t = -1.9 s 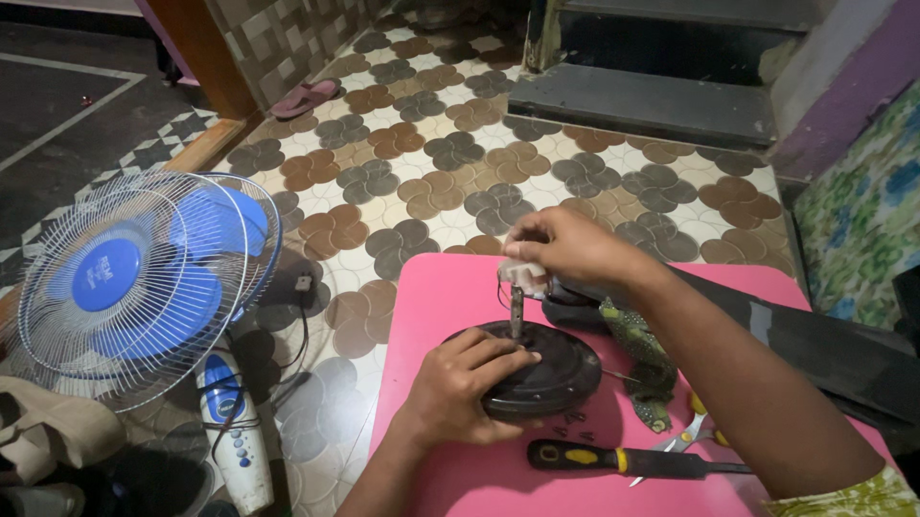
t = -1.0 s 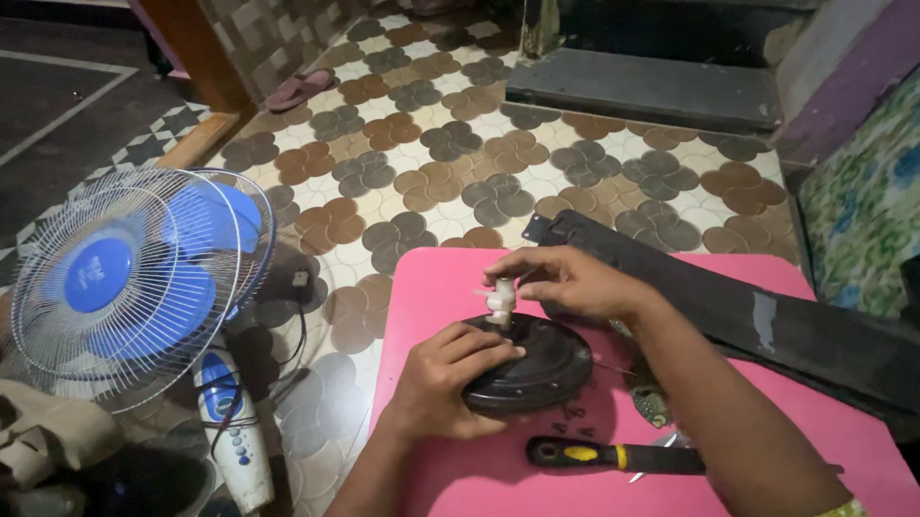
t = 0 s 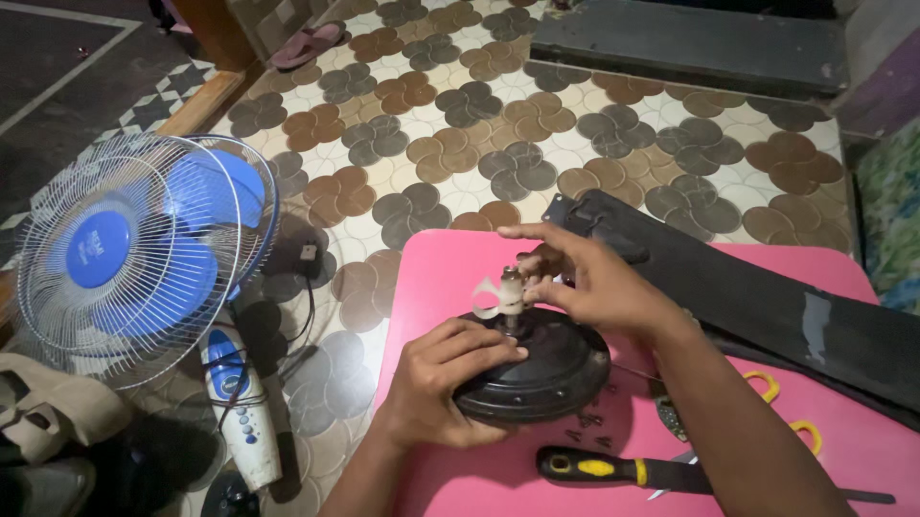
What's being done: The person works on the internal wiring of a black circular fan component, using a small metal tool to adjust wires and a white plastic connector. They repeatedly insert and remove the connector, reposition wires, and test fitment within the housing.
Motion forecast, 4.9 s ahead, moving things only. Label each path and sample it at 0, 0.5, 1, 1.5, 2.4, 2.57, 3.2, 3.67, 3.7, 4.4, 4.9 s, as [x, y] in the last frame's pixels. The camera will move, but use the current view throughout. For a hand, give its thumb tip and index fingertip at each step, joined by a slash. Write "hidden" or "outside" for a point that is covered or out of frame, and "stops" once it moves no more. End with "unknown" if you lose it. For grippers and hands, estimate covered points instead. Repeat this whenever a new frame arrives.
black round fan motor housing: [529, 368] [529, 367] [526, 369] [514, 347] [491, 325] [492, 322] [487, 323] [497, 327] [499, 326] [497, 332] [491, 328]
white plastic connector: [506, 296] [507, 296] [506, 302] [505, 293] [488, 293] [492, 290] [488, 293] [488, 297] [488, 296] [489, 304] [478, 305]
left hand: [514, 421]/[515, 353] [511, 416]/[516, 353] [514, 421]/[517, 355] [493, 407]/[518, 348] [422, 326]/[445, 292] [421, 325]/[448, 283] [406, 321]/[443, 285] [432, 323]/[448, 302] [437, 320]/[451, 299] [465, 322]/[474, 295] [501, 390]/[473, 293]
right hand: [537, 294]/[505, 236] [545, 292]/[516, 229] [531, 312]/[507, 239] [540, 278]/[511, 243] [540, 312]/[507, 263] [538, 322]/[502, 264] [529, 338]/[495, 261] [531, 319]/[505, 248] [530, 319]/[504, 248] [517, 311]/[501, 290] [541, 357]/[499, 288]

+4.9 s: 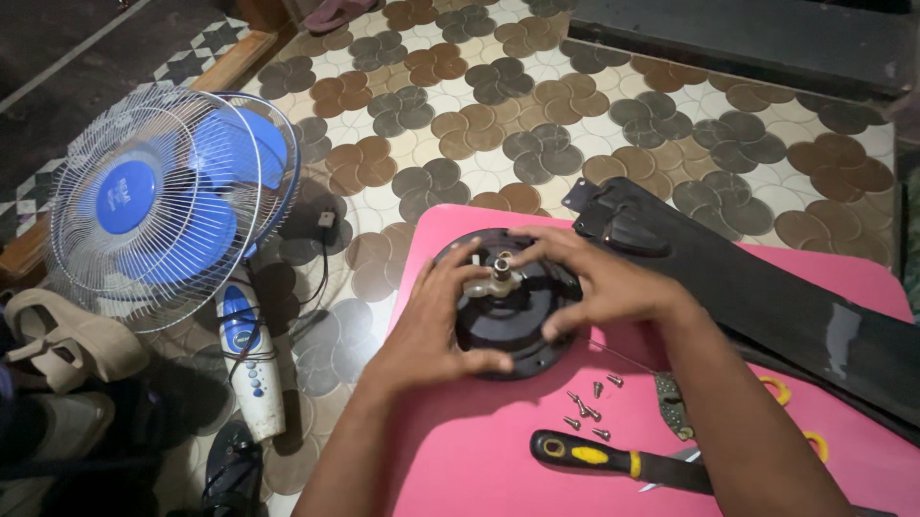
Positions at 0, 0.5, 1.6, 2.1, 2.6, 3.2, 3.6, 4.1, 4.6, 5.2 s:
black round fan motor housing: [503, 307] [507, 312] [505, 306] [502, 300] [513, 311] [513, 307] [509, 312] [513, 347] stops
white plastic connector: [492, 283] [501, 286] [495, 267] [490, 257] [508, 290] [499, 277] [498, 274] [499, 294] [504, 305] [491, 297]
left hand: [507, 370]/[487, 270] [481, 300]/[490, 275] [473, 270]/[480, 250] [470, 255]/[479, 236] [472, 305]/[496, 279] [490, 296]/[477, 243] [488, 283]/[480, 248] [488, 314]/[470, 279] [473, 312]/[479, 278] [463, 305]/[479, 272]
right hand: [551, 341]/[515, 267] [535, 308]/[520, 273] [517, 278]/[509, 249] [512, 267]/[504, 241] [532, 306]/[526, 280] [529, 303]/[521, 241] [519, 295]/[510, 244] [535, 286]/[522, 278] [539, 322]/[520, 261] [514, 297]/[504, 282]

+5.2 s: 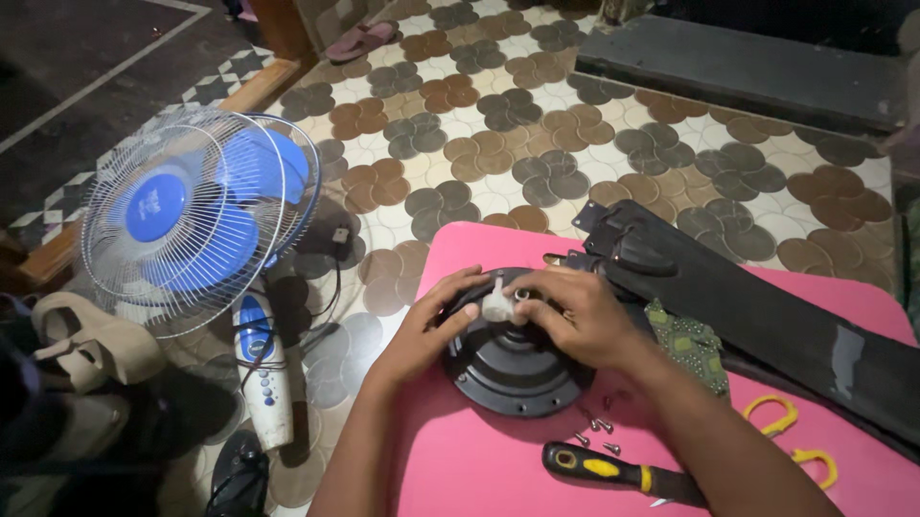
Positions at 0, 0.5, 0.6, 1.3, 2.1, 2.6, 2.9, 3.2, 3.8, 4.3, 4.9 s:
black round fan motor housing: [517, 348] [513, 315] [520, 310] [527, 307] [532, 301] [533, 310] [526, 313] [512, 304] [489, 294] [498, 303] [517, 286]
white plastic connector: [500, 304] [541, 264] [551, 261] [562, 266] [556, 250] [552, 275] [539, 276] [546, 257] [534, 262] [554, 287] [560, 288]
left hand: [474, 312]/[488, 281] [440, 287]/[407, 241] [446, 290]/[442, 269] [439, 223]/[471, 252] [433, 225]/[460, 252] [422, 234]/[443, 265] [426, 233]/[455, 232] [433, 233]/[467, 245] [425, 207]/[453, 231] [467, 198]/[488, 231] [533, 262]/[520, 204]
right hand: [522, 304]/[512, 290] [553, 246]/[541, 251] [566, 241]/[550, 245] [577, 243]/[567, 249] [573, 291]/[562, 216] [605, 378]/[568, 279] [585, 376]/[561, 290] [540, 373]/[548, 285] [560, 301]/[580, 253] [538, 321]/[553, 254] [563, 323]/[564, 272]

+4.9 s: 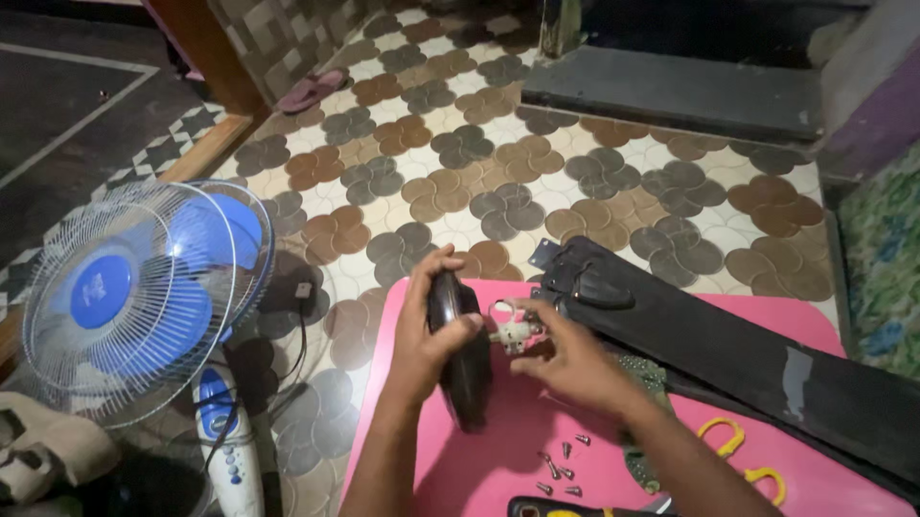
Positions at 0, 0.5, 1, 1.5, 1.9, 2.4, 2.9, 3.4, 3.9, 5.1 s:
black round fan motor housing: [460, 349] [455, 351] [457, 346] [446, 345] [440, 348] stops
small thin metal screw: [545, 457] [545, 457] [545, 457] hidden hidden hidden [545, 292] hidden hidden [529, 307]
left hand: [472, 325]/[458, 265] [461, 330]/[457, 269] [464, 329]/[458, 265] [441, 322]/[440, 264] [437, 325]/[436, 265] [444, 328]/[441, 269] [440, 324]/[437, 269] stops
right hand: [518, 371]/[517, 317] [519, 368]/[501, 318] [573, 392]/[569, 372] [550, 460]/[560, 450] [540, 458]/[549, 455] [525, 354]/[513, 337] [549, 294]/[545, 293] [528, 352]/[523, 311] [525, 342]/[526, 322] [542, 321]/[537, 306]

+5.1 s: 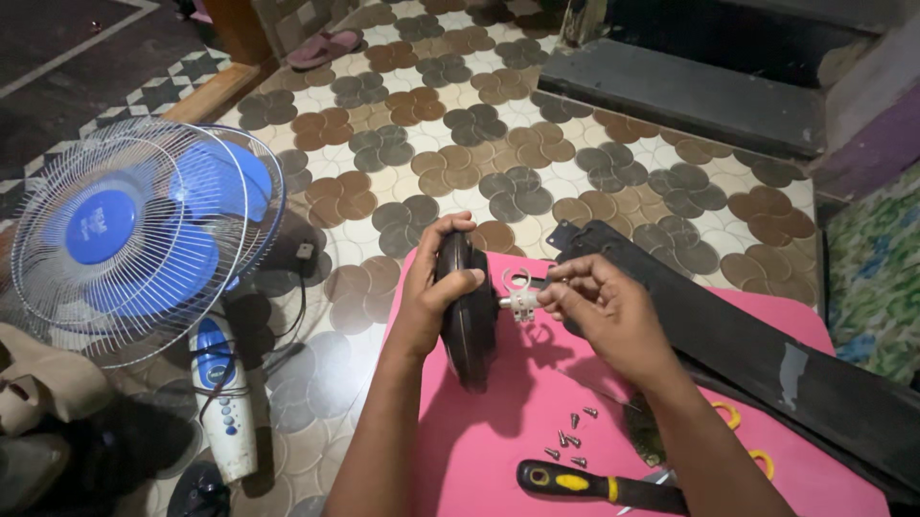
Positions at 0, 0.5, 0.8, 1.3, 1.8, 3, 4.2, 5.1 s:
left hand: [471, 279]/[468, 228] [470, 278]/[468, 229] [473, 277]/[471, 229] [474, 279]/[469, 230] [477, 280]/[470, 230] [485, 286]/[475, 234] [496, 293]/[489, 237] [495, 291]/[489, 237]
right hand: [561, 290]/[556, 277] [534, 306]/[524, 292] [535, 299]/[524, 289] [541, 302]/[519, 291] [529, 326]/[525, 315] [528, 321]/[518, 302] [525, 309]/[527, 297] [528, 305]/[533, 300]

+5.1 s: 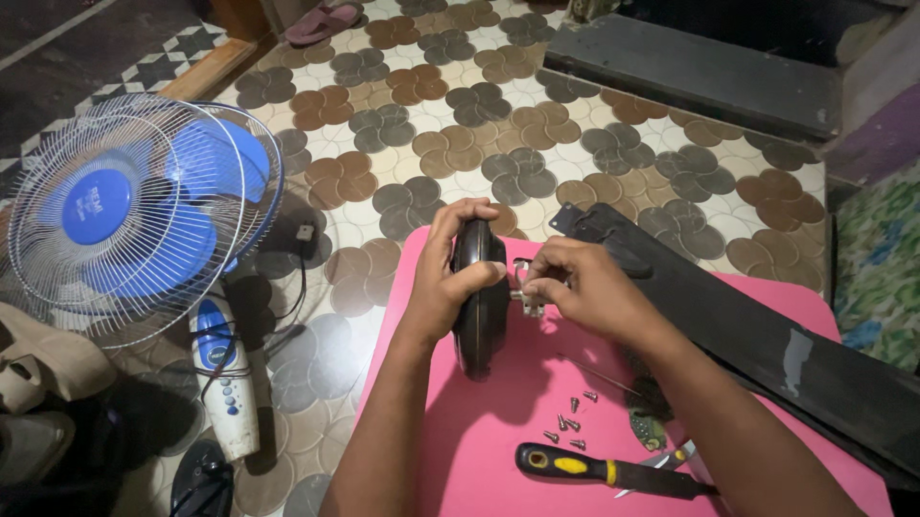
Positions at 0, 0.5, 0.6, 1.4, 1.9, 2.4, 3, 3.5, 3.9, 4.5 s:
right hand: [531, 288]/[536, 282] [529, 291]/[538, 285] [529, 289]/[537, 283] [533, 296]/[538, 283] [525, 297]/[528, 282] [522, 291]/[535, 281] [530, 294]/[535, 278] [532, 294]/[532, 282] [535, 298]/[536, 284] [549, 280]/[545, 278]

